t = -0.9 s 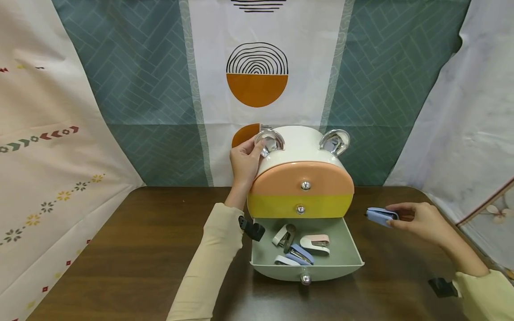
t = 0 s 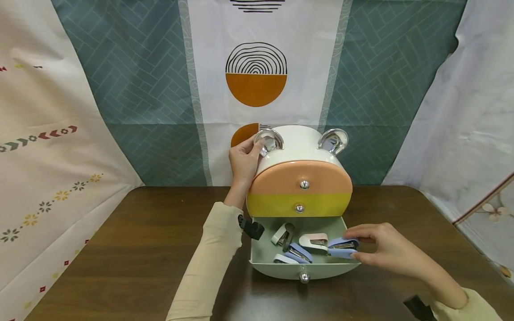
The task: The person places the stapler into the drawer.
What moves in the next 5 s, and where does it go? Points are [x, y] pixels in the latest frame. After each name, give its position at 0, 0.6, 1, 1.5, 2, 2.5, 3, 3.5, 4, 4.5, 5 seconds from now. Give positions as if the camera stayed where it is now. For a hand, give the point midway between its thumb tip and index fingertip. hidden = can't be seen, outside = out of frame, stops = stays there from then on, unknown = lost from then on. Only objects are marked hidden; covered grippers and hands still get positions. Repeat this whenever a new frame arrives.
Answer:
small blue stapler: [343, 248] [325, 255] [319, 256] [317, 257] [317, 259] [317, 259] [317, 259] [317, 259] [317, 259] [316, 255] [313, 237]
pale green drawer with silver knob: [304, 261] [304, 261] [304, 261] [304, 261] [304, 261] [304, 261] [304, 261] [304, 261] [304, 262] [303, 259] [301, 243]
right hand: [345, 249] [324, 258] [323, 258] [322, 257] [322, 257] [323, 256] [319, 282] [304, 289] [305, 290] [305, 283] [304, 263]

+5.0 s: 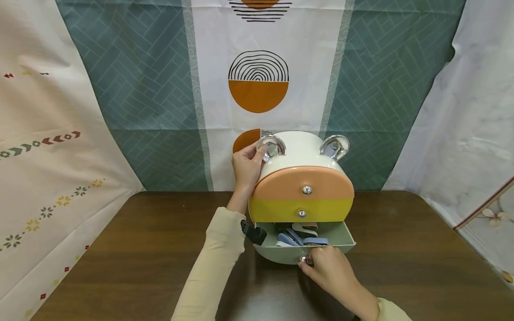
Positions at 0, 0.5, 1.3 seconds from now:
pale green drawer with silver knob: [304, 248] [300, 236] [297, 229]
right hand: [307, 268] [302, 250] [301, 240]

